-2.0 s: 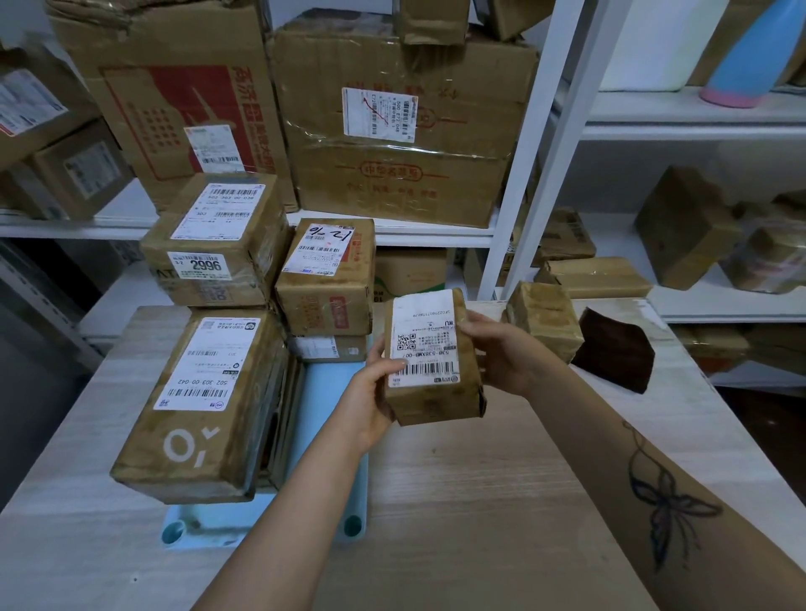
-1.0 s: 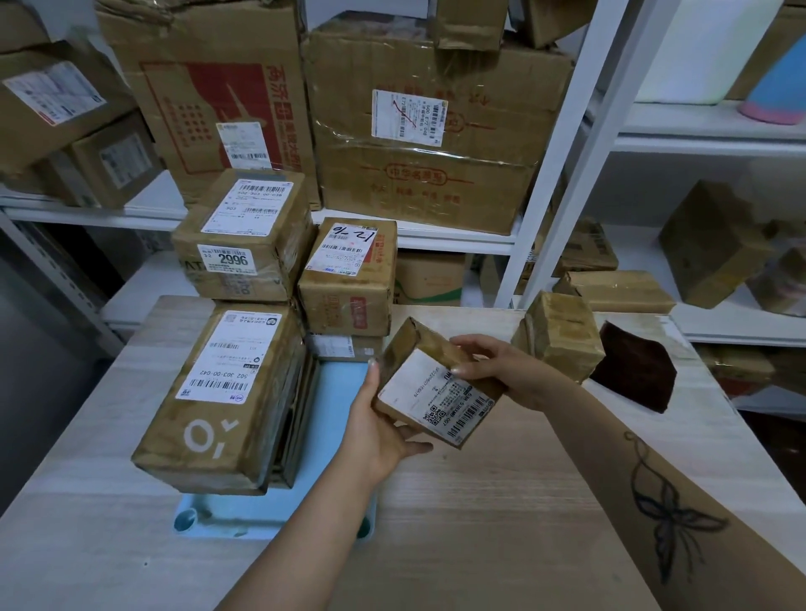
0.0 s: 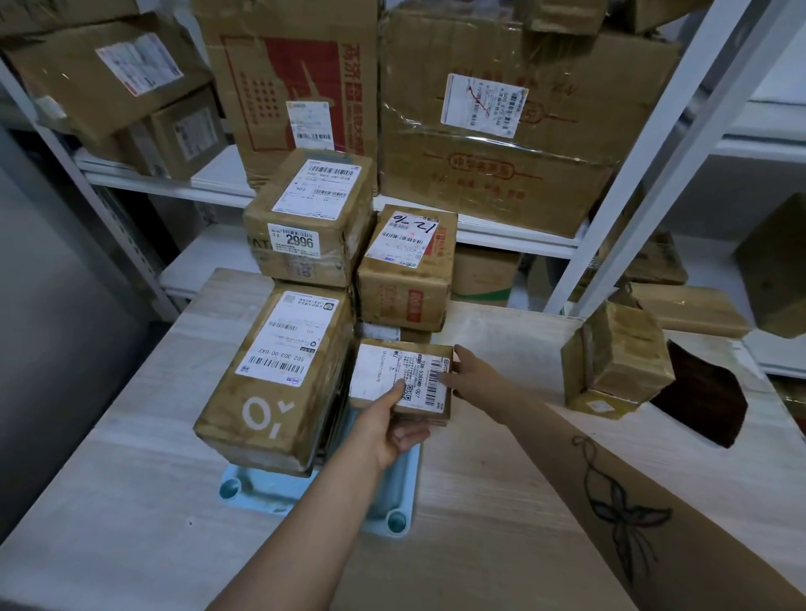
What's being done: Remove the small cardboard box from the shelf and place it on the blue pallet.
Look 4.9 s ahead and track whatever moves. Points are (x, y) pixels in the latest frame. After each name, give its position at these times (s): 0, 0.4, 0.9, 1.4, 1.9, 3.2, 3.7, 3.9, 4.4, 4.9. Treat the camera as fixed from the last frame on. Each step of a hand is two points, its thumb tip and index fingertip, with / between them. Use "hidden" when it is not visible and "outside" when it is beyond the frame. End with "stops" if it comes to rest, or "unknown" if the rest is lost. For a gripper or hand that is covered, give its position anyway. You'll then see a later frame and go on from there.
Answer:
small cardboard box with white QR label: (401, 380) (394, 372) (394, 371) (402, 386) (395, 379) (377, 386) stops
left hand: (409, 384)/(418, 396) (398, 367)/(407, 382) (394, 370)/(411, 386) (398, 384)/(407, 395) (380, 383)/(350, 365) (436, 384)/(442, 376) (531, 365)/(547, 364) (562, 363)/(576, 361) (625, 352)/(583, 347) (630, 335)/(596, 350)
right hand: (435, 376)/(448, 356) (431, 374)/(429, 367) (428, 379)/(429, 378) (430, 373)/(450, 378) (418, 411)/(418, 408) (444, 387)/(439, 380) (577, 369)/(565, 359) (597, 371)/(581, 360) (661, 358)/(679, 358) (659, 355)/(666, 357)

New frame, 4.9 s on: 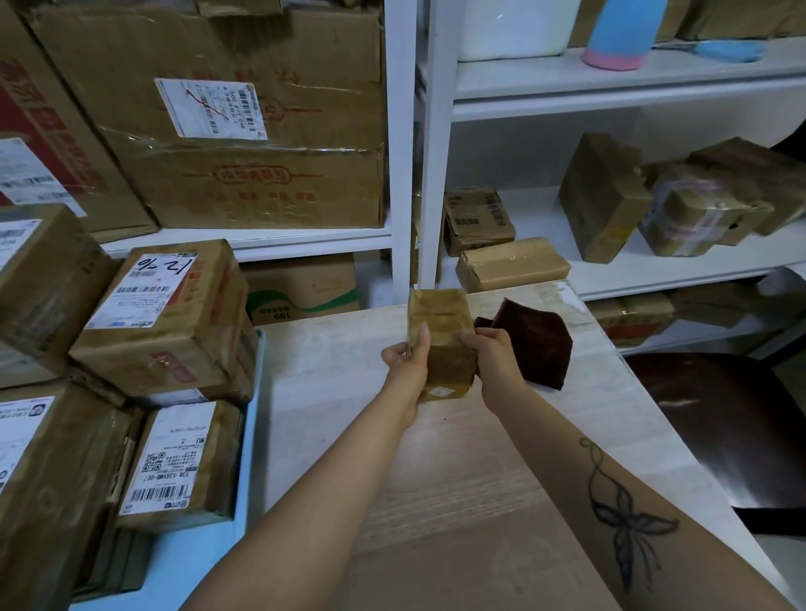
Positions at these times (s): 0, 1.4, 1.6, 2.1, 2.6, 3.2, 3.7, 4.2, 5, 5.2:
small brown box with clear tape: (442, 334) (333, 394) (325, 395) (322, 395) (322, 377) (323, 382) (299, 389) (309, 384) (311, 399) (313, 395)
left hand: (424, 325)/(409, 344) (296, 408)/(282, 373) (280, 403)/(280, 377) (247, 391)/(277, 382) (266, 417)/(265, 372) (284, 431)/(265, 368) (241, 407)/(287, 400) (265, 417)/(274, 390) (289, 431)/(274, 375) (309, 464)/(268, 368)
right hand: (459, 334)/(470, 332) (346, 368)/(360, 327) (327, 378)/(348, 348) (323, 372)/(334, 338) (349, 336)/(352, 354) (350, 363)/(346, 330) (342, 378)/(330, 330) (326, 361)/(325, 359) (337, 365)/(350, 384) (341, 348)/(349, 374)

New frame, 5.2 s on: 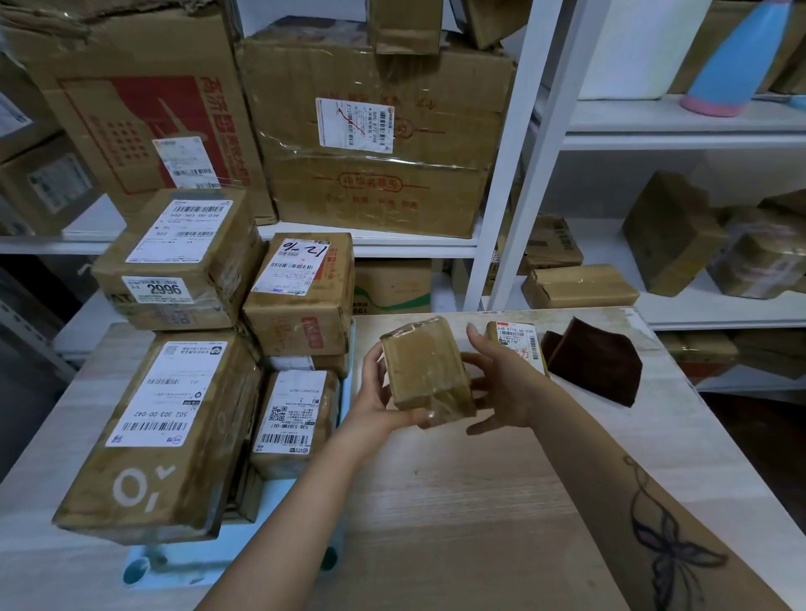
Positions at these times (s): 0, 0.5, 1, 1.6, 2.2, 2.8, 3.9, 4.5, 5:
small brown box with clear tape: (426, 370) (434, 370) (413, 372) (347, 403) (292, 395) (283, 399) stops
small yellow-taped box with label: (519, 345) (519, 345) (519, 345) (519, 345) (519, 345) (519, 345) (519, 345) (515, 367) (515, 354)
left hand: (438, 421)/(398, 340) (438, 422)/(405, 336) (418, 405)/(367, 359) (345, 440)/(352, 443) (289, 407)/(317, 425) (339, 433)/(345, 459) (496, 385)/(501, 380) (526, 377)/(517, 377) (513, 372)/(492, 356)
right hand: (463, 330)/(451, 359) (451, 339)/(466, 332) (447, 334)/(453, 339) (370, 389)/(374, 382) (316, 406)/(306, 388) (317, 402)/(313, 397) (532, 373)/(533, 372) (543, 377)/(535, 377) (528, 353)/(550, 348)

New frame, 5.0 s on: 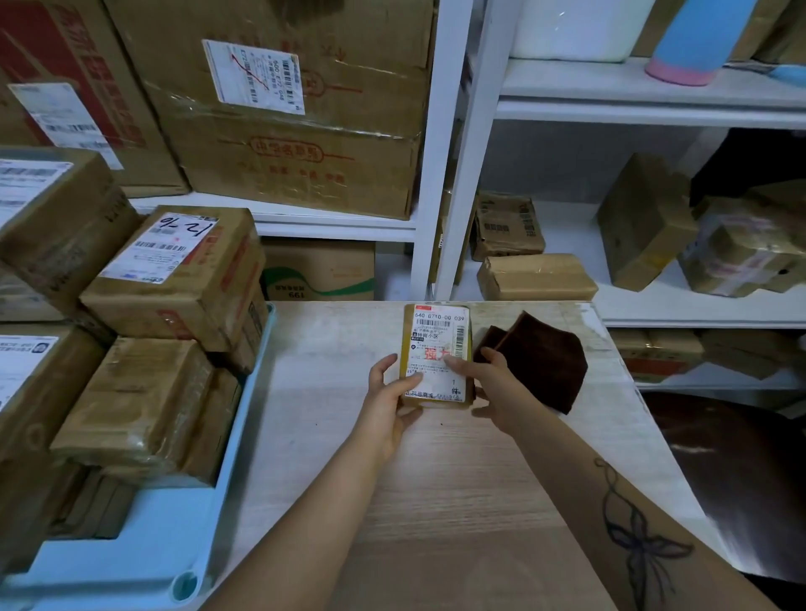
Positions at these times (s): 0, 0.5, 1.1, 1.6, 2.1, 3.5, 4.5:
small yellow-taped box with label: (437, 355) (395, 365) (311, 366) (294, 378) (297, 374) (295, 344) (263, 329)
left hand: (423, 378)/(405, 357) (391, 379)/(369, 341) (251, 377)/(288, 363) (213, 389)/(289, 378) (245, 395)/(273, 383) (237, 384)/(256, 338) (168, 364)/(200, 320)
right hand: (441, 357)/(478, 349) (397, 359)/(406, 337) (322, 357)/(328, 346) (260, 392)/(302, 328) (278, 380)/(316, 313) (285, 338)/(311, 301) (274, 313)/(288, 280)

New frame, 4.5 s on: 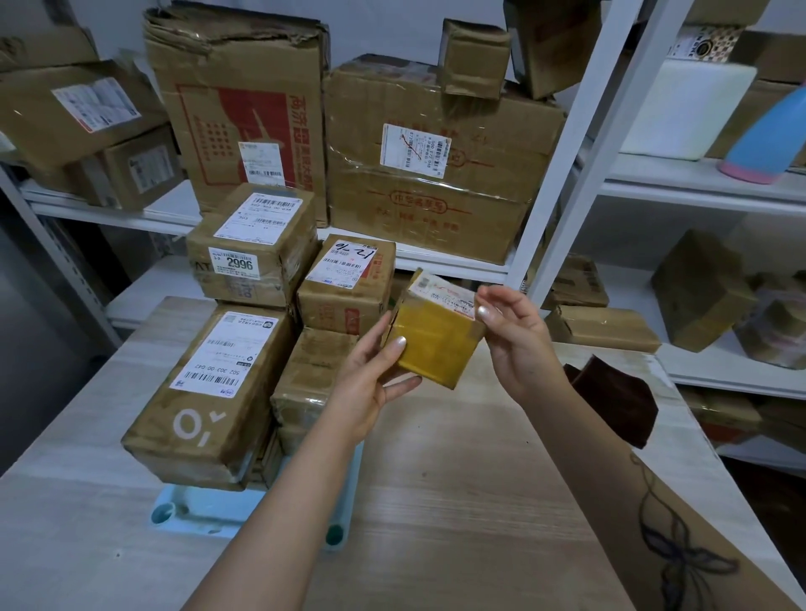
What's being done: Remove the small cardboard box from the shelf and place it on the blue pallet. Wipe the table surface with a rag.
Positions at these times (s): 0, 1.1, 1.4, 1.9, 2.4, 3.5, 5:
small yellow-taped box with label: (436, 329) (326, 345) (319, 346) (324, 341) (302, 350) stops
dark brown rag: (617, 399) (617, 399) (617, 399) (617, 399) (617, 399) (610, 393) (523, 417)
left hand: (409, 336)/(397, 315) (276, 340)/(284, 316) (278, 341)/(282, 323) (295, 340)/(292, 316) (387, 327)/(385, 334) (493, 413)/(498, 413) (466, 418)/(461, 427)
right hand: (478, 311)/(487, 290) (333, 341)/(343, 309) (330, 348)/(330, 325) (330, 342)/(342, 327) (388, 374)/(376, 360) (597, 426)/(606, 396) (511, 440)/(500, 413)

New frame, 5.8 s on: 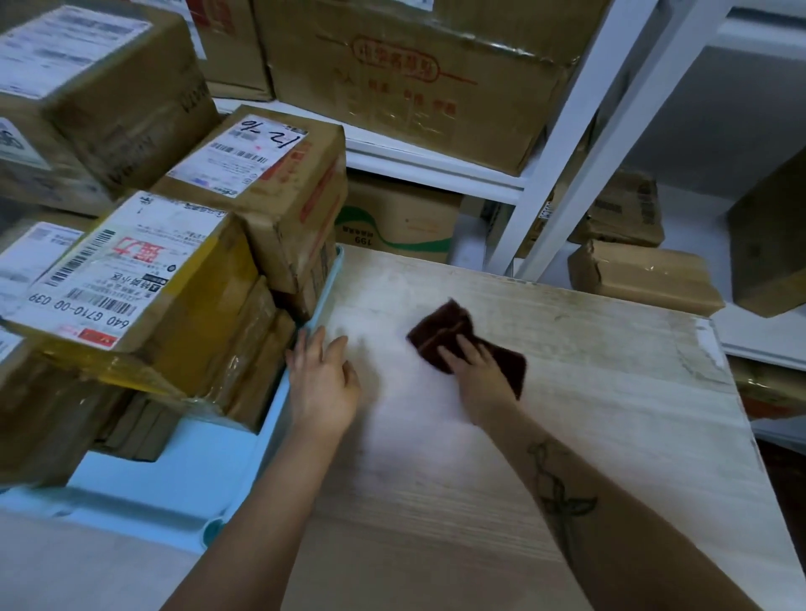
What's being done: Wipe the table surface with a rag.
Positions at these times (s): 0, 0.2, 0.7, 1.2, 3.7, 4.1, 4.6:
dark brown rag: (463, 349) (482, 330) (421, 314) (388, 382) (293, 514) (399, 470) (524, 399)
left hand: (340, 361)/(338, 331) (331, 368)/(331, 336) (312, 370)/(313, 333) (315, 372)/(317, 336) (241, 479)/(263, 428) (271, 469)/(282, 444) (334, 422)/(341, 393)
right hand: (468, 379)/(442, 340) (465, 344)/(459, 308) (417, 330)/(404, 295) (403, 411)/(363, 384) (319, 517)/(287, 481) (382, 477)/(387, 424) (518, 428)/(508, 381)

